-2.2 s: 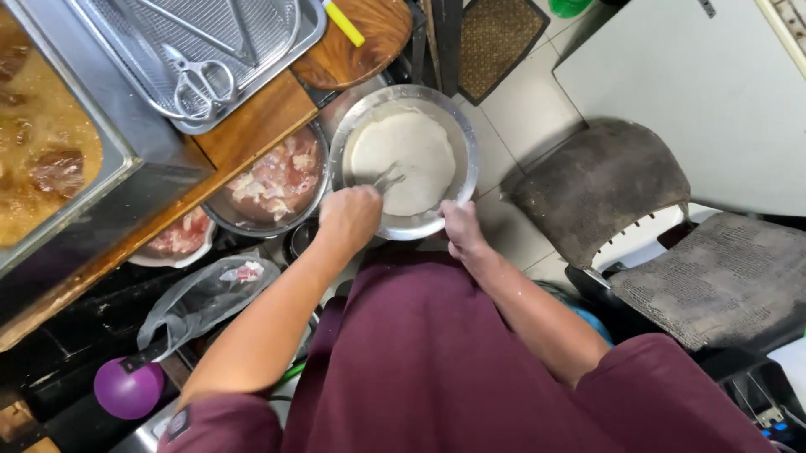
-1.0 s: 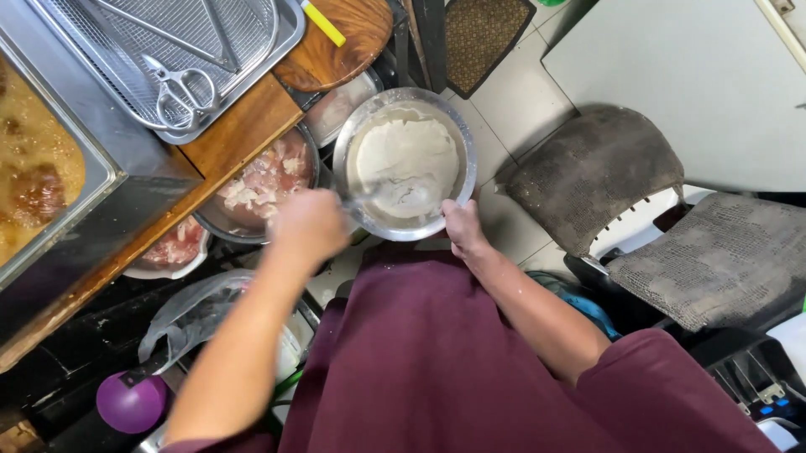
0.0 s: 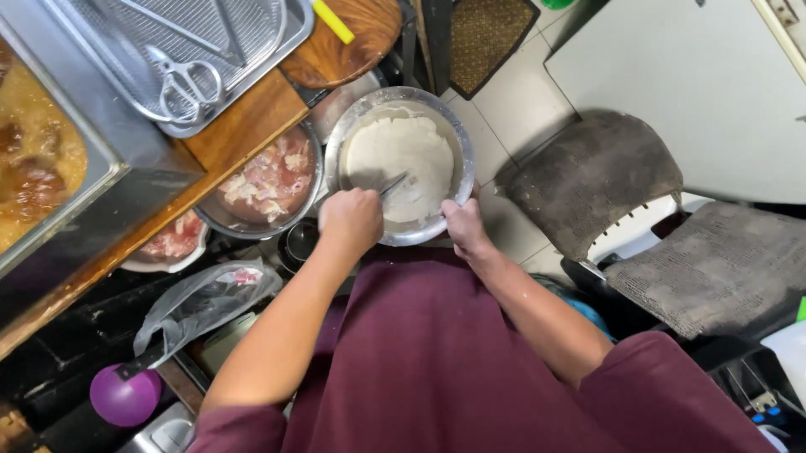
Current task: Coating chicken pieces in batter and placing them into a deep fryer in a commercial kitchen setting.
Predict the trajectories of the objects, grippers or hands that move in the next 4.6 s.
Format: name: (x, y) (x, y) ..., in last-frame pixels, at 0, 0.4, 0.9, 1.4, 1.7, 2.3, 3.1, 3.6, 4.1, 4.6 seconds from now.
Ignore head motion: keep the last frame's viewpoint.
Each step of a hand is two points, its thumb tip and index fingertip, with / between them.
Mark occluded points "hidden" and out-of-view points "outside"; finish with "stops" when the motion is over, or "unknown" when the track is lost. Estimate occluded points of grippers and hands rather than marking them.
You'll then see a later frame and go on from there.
steel bowl of white coating mix: (401, 166) (405, 169) (406, 161) (414, 157) (417, 158) (418, 167) (403, 162) (404, 155) (430, 151) (413, 149)
flour-dusted metal tongs: (389, 187) (386, 196) (393, 209) (388, 197) (362, 173) (360, 177) (365, 165) (390, 202) (381, 195) (383, 184)
white-coated chicken piece: hidden hidden (414, 187) (445, 174) (416, 172) (412, 164) (408, 152) (413, 188) hidden hidden
left hand: (376, 211)/(367, 217) (368, 213)/(366, 220) (369, 226)/(366, 221) (368, 225)/(348, 231) (337, 186)/(326, 185) (346, 197)/(321, 200) (339, 190)/(325, 191) (360, 227)/(356, 221) (357, 218)/(350, 232) (373, 205)/(368, 214)
right hand: (441, 206)/(455, 184) (446, 207)/(459, 187) (447, 205)/(466, 179) (452, 203)/(466, 176) (457, 201)/(474, 177) (452, 206)/(462, 199) (448, 198)/(464, 184) (445, 198)/(457, 191) (447, 194)/(469, 190) (444, 197)/(475, 170)

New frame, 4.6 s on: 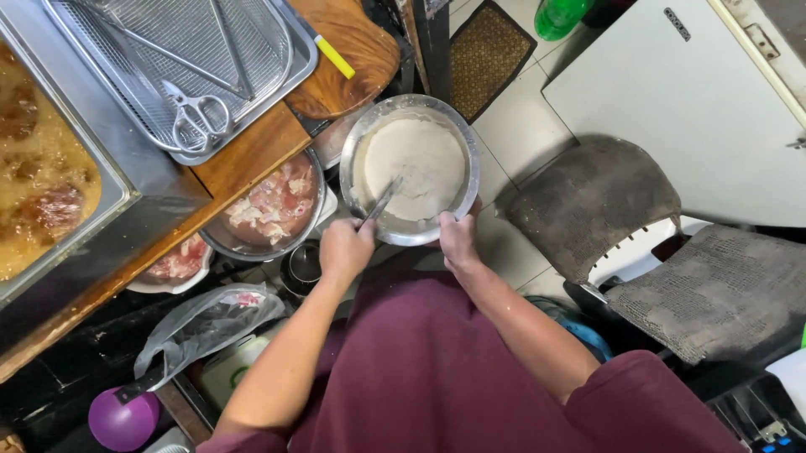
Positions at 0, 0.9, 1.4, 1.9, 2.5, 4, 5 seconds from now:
steel bowl of white coating mix: (409, 169) (392, 177) (391, 175) (390, 173) (390, 170) (398, 209) (411, 217)
flour-dusted metal tongs: (380, 203) (350, 187) (336, 190) (388, 232) (343, 200) outside outside
white-coated chicken piece: hidden (390, 160) (374, 154) (410, 213) (376, 158) outside (9, 177)
left hand: (371, 223)/(366, 232) (314, 225)/(313, 214) (300, 226)/(298, 210) (368, 254)/(365, 245) (312, 235)/(310, 234) outside outside
right hand: (439, 215)/(470, 189) (429, 216)/(444, 212) (431, 211)/(454, 189) (425, 211)/(446, 200) (428, 211)/(450, 195) (436, 242)/(446, 223) (445, 252)/(457, 233)

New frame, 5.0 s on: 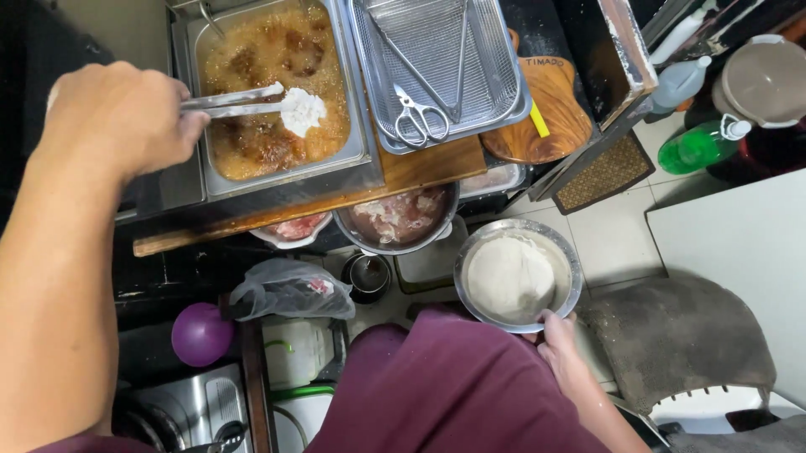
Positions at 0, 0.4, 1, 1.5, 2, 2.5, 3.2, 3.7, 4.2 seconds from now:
steel bowl of white coating mix: (518, 276) (518, 271) (512, 277) (517, 282) (523, 298) (531, 311) (530, 283) (538, 296) (549, 299)
flour-dusted metal tongs: (230, 103) (213, 84) (493, 254) (505, 272) (376, 243) (387, 222) (385, 231) (387, 245) (405, 203)
left hand: (198, 117)/(169, 122) (172, 130)/(166, 154) (471, 287)/(474, 298) (475, 300)/(478, 310) (367, 260)/(365, 270) (383, 237)/(383, 248) (373, 259)/(366, 266) (370, 261)/(368, 278) (394, 225)/(389, 222)
right hand: (540, 321)/(557, 309) (540, 322)/(552, 316) (537, 318)/(537, 323) (541, 328)/(541, 332) (539, 352)/(540, 353) (539, 365)/(539, 366) (557, 321)/(558, 323) (572, 335)/(578, 325) (569, 351)/(572, 356)

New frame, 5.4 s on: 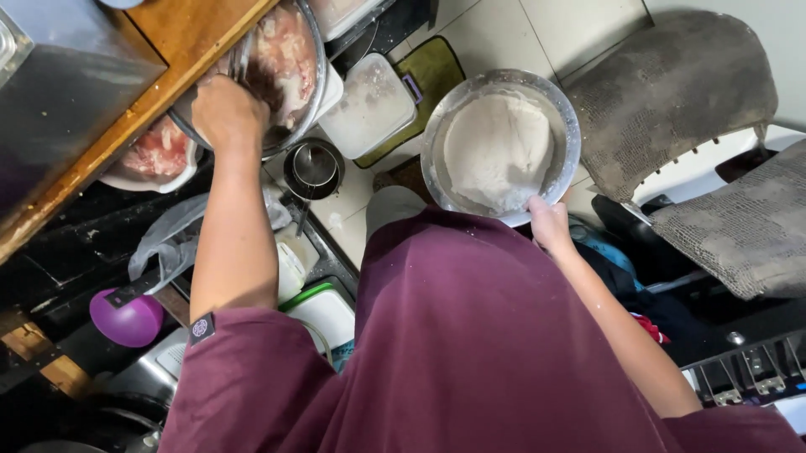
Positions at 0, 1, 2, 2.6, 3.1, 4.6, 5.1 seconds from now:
steel bowl of white coating mix: (501, 147) (530, 145) (471, 137) (471, 142) (456, 145) (459, 146) (478, 137)
flour-dusted metal tongs: (241, 60) (264, 57) (234, 154) (240, 125) (225, 147) (269, 111) (225, 128)
left hand: (242, 108)/(233, 114) (264, 90)/(266, 93) (240, 188)/(241, 208) (236, 161)/(242, 170) (229, 182)/(228, 187) (275, 135)/(277, 153) (231, 159)/(230, 169)
right hand: (529, 203)/(544, 218) (554, 193)/(579, 189) (510, 172)/(537, 149) (504, 184)/(532, 163) (489, 186)/(520, 162) (497, 185)/(524, 163) (500, 187)/(525, 174)

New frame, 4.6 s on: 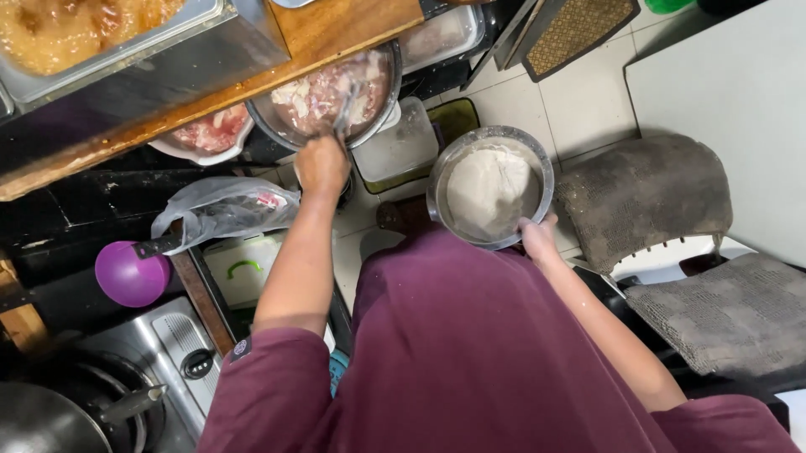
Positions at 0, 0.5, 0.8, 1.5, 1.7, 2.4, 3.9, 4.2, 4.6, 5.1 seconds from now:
steel bowl of white coating mix: (490, 187) (505, 185) (506, 175) (511, 196) (512, 198) (520, 210) (506, 205) (496, 200) (499, 198) (495, 185)
flour-dusted metal tongs: (343, 116) (295, 120) (294, 99) (306, 123) (309, 127) (308, 92) (308, 109) (299, 148) (288, 133) (299, 130)
left hand: (342, 137)/(335, 153) (292, 148)/(285, 156) (289, 116)/(263, 115) (292, 150)/(281, 156) (293, 155)/(283, 162) (290, 125)/(289, 130) (298, 143)/(302, 152) (285, 174)/(292, 186) (278, 150)/(287, 164) (295, 163)/(289, 171)
right hand: (518, 227)/(541, 215) (517, 230)/(537, 225) (519, 229)/(539, 222) (511, 242)/(520, 243) (512, 247)/(523, 248) (522, 265)/(547, 259) (521, 252)/(543, 243) (518, 243)/(539, 232) (521, 242)/(542, 231) (518, 223)/(540, 213)

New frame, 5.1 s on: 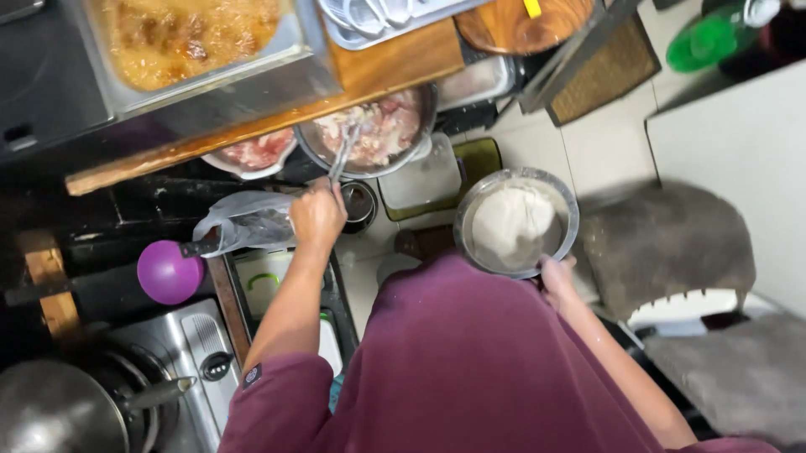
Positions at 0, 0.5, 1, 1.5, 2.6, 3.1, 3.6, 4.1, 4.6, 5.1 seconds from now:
steel bowl of white coating mix: (516, 223) (496, 208) (497, 207) (501, 207) (488, 187) (479, 173) (467, 178) (465, 171) (471, 166) (478, 150)
flour-dusted metal tongs: (341, 156) (342, 163) (340, 165) (341, 162) (352, 163) (351, 166) (356, 160) (354, 163) (368, 158) (463, 192)
raw pink chicken piece: hidden hidden hidden hidden hidden hidden (367, 117) (366, 121) (386, 119) (499, 153)
left hand: (334, 185)/(327, 192) (338, 195)/(333, 204) (340, 199)/(333, 204) (337, 200)/(331, 206) (343, 197)/(338, 203) (347, 196)/(341, 204) (348, 199)/(341, 201) (347, 199)/(340, 204) (357, 196)/(348, 200) (445, 224)/(428, 227)
right hand: (537, 261)/(559, 254) (526, 241)/(548, 233) (524, 241)/(546, 231) (526, 244)/(550, 237) (517, 229)/(520, 225) (507, 213)/(515, 207) (495, 217)/(514, 203) (495, 210)/(511, 196) (499, 205)/(516, 194) (503, 197)/(524, 186)

